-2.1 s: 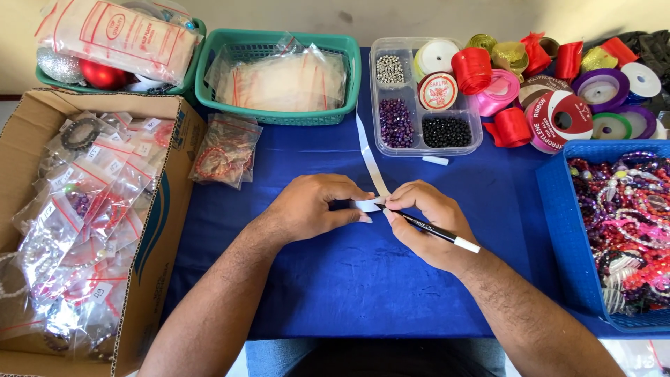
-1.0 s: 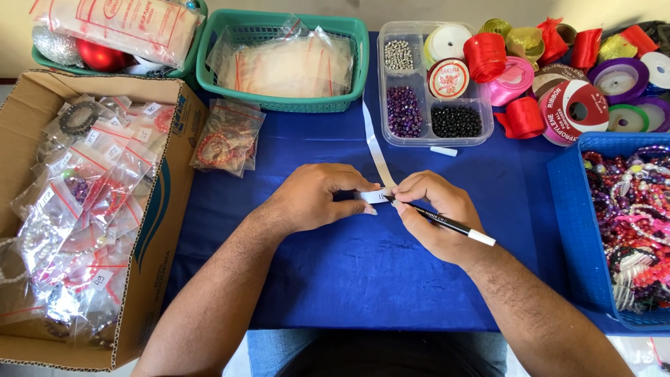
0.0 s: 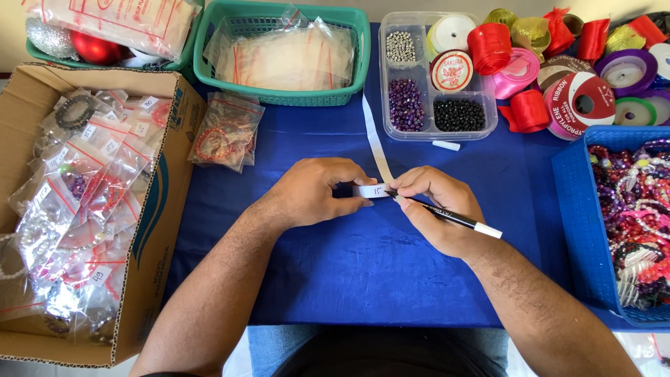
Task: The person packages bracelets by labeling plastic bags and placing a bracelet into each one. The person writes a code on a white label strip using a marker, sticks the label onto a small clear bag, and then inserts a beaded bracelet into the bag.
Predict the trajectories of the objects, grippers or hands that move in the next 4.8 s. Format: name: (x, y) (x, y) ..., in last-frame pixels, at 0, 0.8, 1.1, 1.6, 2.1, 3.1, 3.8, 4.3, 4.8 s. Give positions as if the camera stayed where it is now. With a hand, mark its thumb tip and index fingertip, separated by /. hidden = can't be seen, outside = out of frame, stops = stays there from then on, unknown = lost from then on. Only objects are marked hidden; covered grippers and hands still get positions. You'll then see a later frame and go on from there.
white label tape roll: (364, 191) (362, 191) (362, 191) (363, 191) (363, 188) (372, 177) (372, 175) (372, 169) (351, 159)
black marker with white end: (444, 214) (440, 214) (437, 215) (488, 191) (479, 170) (487, 166) stops
small white label marked 158: (378, 191) (375, 190) (377, 190) (377, 189) (379, 185) (391, 176) (388, 175) (390, 175) (411, 155)
left hand: (363, 206)/(371, 185) (359, 205)/(368, 185) (361, 206)/(368, 186) (364, 206)/(368, 185) (367, 204)/(369, 182) (373, 196)/(380, 169) (372, 194)/(379, 167) (368, 187)/(377, 160) (361, 189)/(357, 159)
right hand: (405, 202)/(406, 196) (398, 204)/(401, 196) (398, 200)/(401, 194) (459, 151)/(467, 137) (497, 174)/(504, 146) (386, 186)/(399, 165) (391, 183)/(396, 173) (396, 183)/(400, 172) (410, 171)/(418, 157)

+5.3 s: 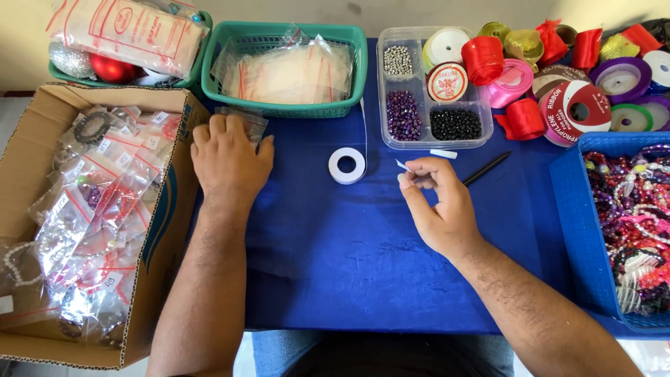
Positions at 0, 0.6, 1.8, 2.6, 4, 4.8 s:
black marker with white end: (484, 171) (484, 171) (484, 171) (484, 171) (472, 190) (424, 221)
clear bag with thin red bead bracelet: (243, 131) (330, 172) (371, 218) (375, 219) (70, 221) (70, 221)
small white label marked 158: (402, 165) (396, 193) (384, 193) (388, 193) hidden hidden
left hand: (268, 140)/(243, 128) (322, 157)/(320, 154) (373, 198)/(376, 200) (372, 199)/(374, 201) (92, 180)/(84, 171) (347, 193)/(348, 175)
right hand: (403, 182)/(410, 168) (404, 199)/(408, 191) (391, 197)/(393, 194) (400, 191)/(407, 172) (474, 174)/(490, 171) (420, 201)/(412, 188)

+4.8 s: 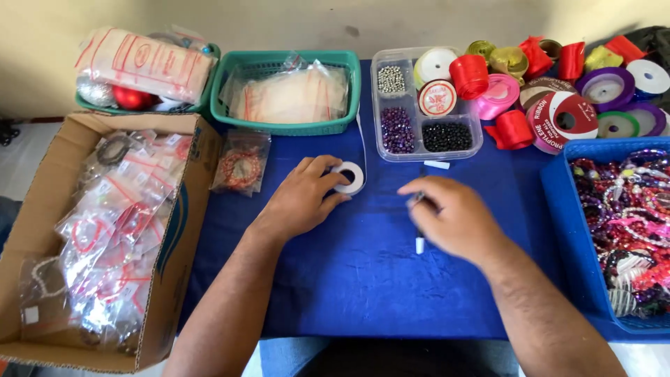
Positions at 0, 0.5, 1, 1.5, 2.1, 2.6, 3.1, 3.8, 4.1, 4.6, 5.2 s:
white label tape roll: (348, 178) (367, 213) (373, 209) (366, 208) (361, 211) stops
black marker with white end: (420, 222) (393, 193) (393, 193) (477, 214) (420, 233) (416, 234) (417, 231) (418, 230) (424, 224) (421, 224) (417, 223)
left hand: (345, 199)/(345, 181) (362, 239)/(370, 207) (360, 222)/(370, 200) stops
right hand: (416, 203)/(407, 191) (383, 226)/(378, 204) (387, 223)/(389, 197) (440, 188)/(428, 183) (384, 222)/(388, 212) (382, 225)/(386, 215) (384, 222)/(388, 212) (386, 219)/(391, 211) stops

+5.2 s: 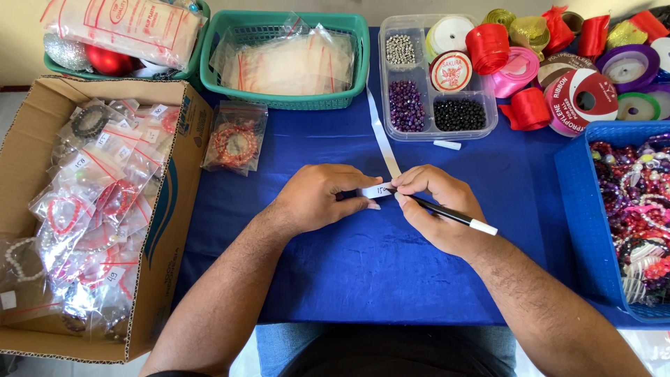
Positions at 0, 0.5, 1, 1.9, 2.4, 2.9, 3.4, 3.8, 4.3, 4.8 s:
white label tape roll: (368, 192) (369, 191) (363, 175) (373, 175) (368, 171) (346, 156) (368, 146) stops
black marker with white end: (443, 210) (464, 208) (479, 180) (474, 156) stops
clear bag with red bead bracelet: (236, 138) (236, 138) (236, 138) (236, 138) (236, 138) (236, 138) (236, 138) (249, 127) (367, 201) (372, 210)
small white label marked 159: (381, 190) (381, 190) (376, 176) (387, 176) (382, 174) (414, 148) (424, 149) (416, 165) (393, 193) (384, 195)
left hand: (371, 210)/(380, 182) (368, 208)/(379, 183) (365, 193)/(372, 167) (375, 193)/(384, 165) (370, 189)/(376, 162) (359, 180)/(356, 151) (311, 144)/(302, 129) (266, 138)/(258, 134) (352, 175)/(358, 176) (370, 196)/(377, 188)
right hand: (401, 201)/(405, 193) (420, 183)/(422, 171) (496, 178)/(499, 148) (383, 186)/(395, 168) (386, 184)/(392, 178) (417, 162)/(421, 155) (422, 166)/(433, 155) (418, 172)/(430, 164) (409, 193)/(408, 188) (396, 192)/(393, 193)

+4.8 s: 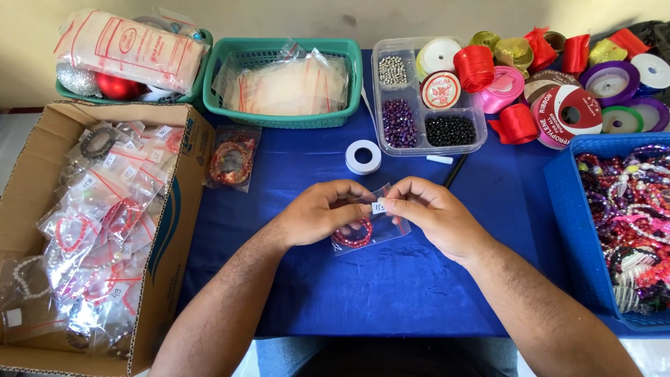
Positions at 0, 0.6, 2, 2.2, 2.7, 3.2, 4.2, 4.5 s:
white label tape roll: (363, 157) (363, 157) (363, 157) (363, 157) (363, 157) (363, 157) (374, 207) (380, 207)
black marker with white end: (452, 176) (452, 176) (452, 176) (452, 176) (446, 198) (468, 212) (410, 210) (410, 210)
clear bag with red bead bracelet: (366, 223) (367, 225) (321, 181) (205, 164) (116, 210) stops
small white label marked 159: (379, 207) (375, 201) (330, 144) (268, 154) (122, 177) stops
left hand: (365, 209)/(372, 201) (368, 213)/(373, 213) (323, 157)/(322, 164) (194, 122)/(195, 131) (113, 161)/(89, 162) (339, 180)/(333, 156) (375, 231)/(377, 204) (372, 224)/(375, 203)
right hand: (391, 204)/(388, 206) (387, 202)/(388, 200) (423, 174)/(429, 157) (463, 160)/(471, 154) (467, 184)/(472, 169) (459, 189)/(478, 188) (390, 220)/(388, 198) (396, 222)/(397, 200)

